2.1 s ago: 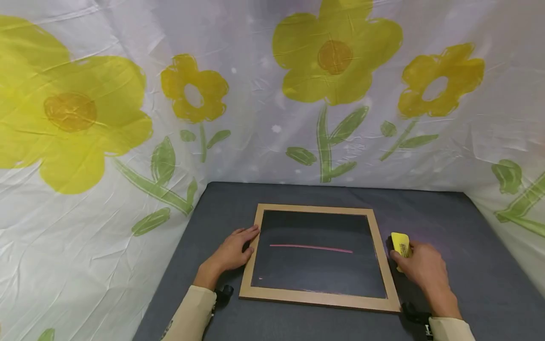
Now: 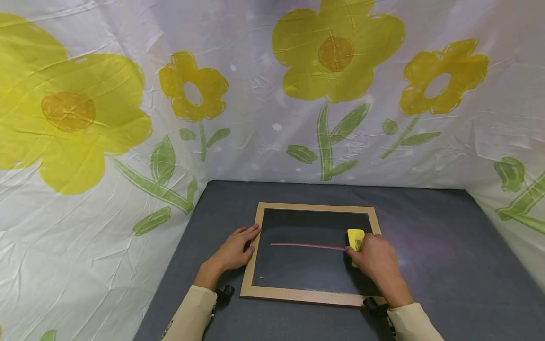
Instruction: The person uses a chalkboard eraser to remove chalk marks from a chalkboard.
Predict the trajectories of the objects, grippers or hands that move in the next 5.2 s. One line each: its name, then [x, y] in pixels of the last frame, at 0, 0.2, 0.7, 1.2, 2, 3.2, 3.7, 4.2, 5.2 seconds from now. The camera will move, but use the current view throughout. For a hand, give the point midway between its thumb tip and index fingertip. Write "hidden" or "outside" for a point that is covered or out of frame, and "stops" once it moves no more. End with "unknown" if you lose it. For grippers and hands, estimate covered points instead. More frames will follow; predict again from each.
yellow chalkboard eraser: [357, 247] [353, 247] [348, 247] [342, 247] [334, 246] [320, 245] [315, 246] [308, 246] [288, 245]
right hand: [350, 248] [347, 247] [342, 246] [336, 245] [327, 247] [312, 247] [307, 246] [300, 246] [280, 244]

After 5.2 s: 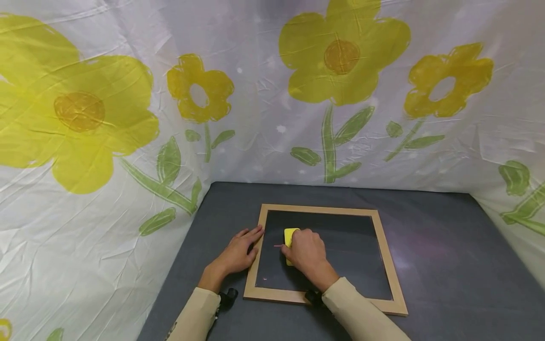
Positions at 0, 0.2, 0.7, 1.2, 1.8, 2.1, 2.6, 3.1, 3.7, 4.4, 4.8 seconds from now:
yellow chalkboard eraser: [292, 246] [289, 247] [281, 247] [275, 249] [277, 248] [280, 247] [288, 247] [297, 247] [310, 247] [322, 247] [328, 248]
right hand: [284, 245] [280, 245] [273, 246] [267, 246] [269, 246] [272, 247] [280, 246] [290, 246] [303, 245] [316, 243] [323, 245]

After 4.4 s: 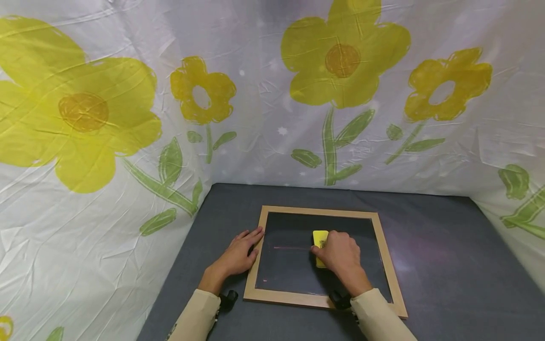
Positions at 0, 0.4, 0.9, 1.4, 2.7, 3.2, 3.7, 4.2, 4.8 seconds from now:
yellow chalkboard eraser: [322, 249] [328, 250] [342, 251] [353, 252] [370, 255] [373, 256] [372, 256] [368, 255] [361, 255]
right hand: [316, 245] [323, 247] [336, 250] [346, 253] [363, 253] [365, 254] [365, 253] [362, 253] [354, 254]

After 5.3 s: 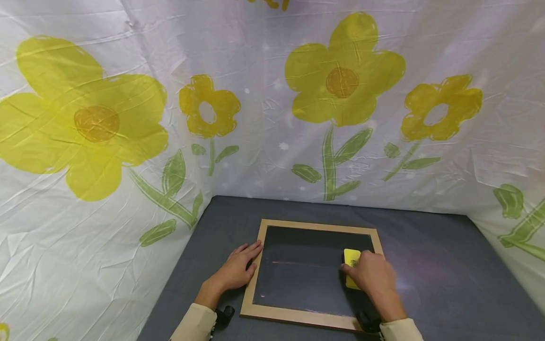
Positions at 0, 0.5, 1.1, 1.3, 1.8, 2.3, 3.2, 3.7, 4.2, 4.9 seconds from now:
yellow chalkboard eraser: [353, 269] [346, 268] [340, 268] [337, 267] [332, 267] [328, 267] [322, 266] [319, 266] [315, 266] [310, 266]
right hand: [346, 268] [339, 268] [333, 266] [332, 265] [326, 263] [322, 262] [315, 262] [311, 262] [308, 262] [302, 262]

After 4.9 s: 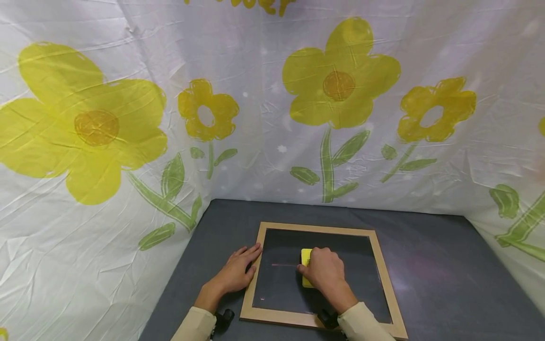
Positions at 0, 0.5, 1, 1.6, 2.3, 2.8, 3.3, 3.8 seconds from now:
yellow chalkboard eraser: [309, 268] [306, 267] [302, 267] [297, 267] [293, 268] [288, 269] [285, 268] [281, 270]
right hand: [301, 264] [297, 264] [294, 264] [289, 264] [284, 265] [279, 264] [276, 265] [272, 266]

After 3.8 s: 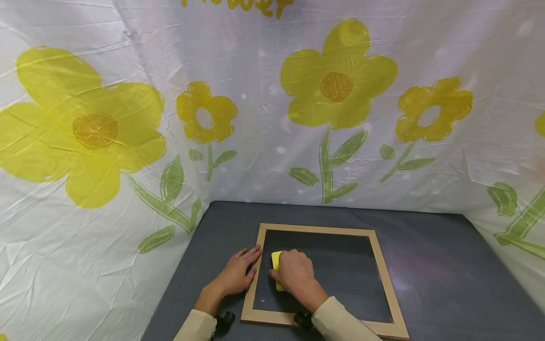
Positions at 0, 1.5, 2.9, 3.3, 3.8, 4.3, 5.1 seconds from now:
yellow chalkboard eraser: [281, 271] [282, 270] [296, 267] [302, 267] [309, 266] [317, 267] [332, 268]
right hand: [273, 268] [274, 266] [289, 264] [295, 263] [302, 264] [311, 264] [325, 266]

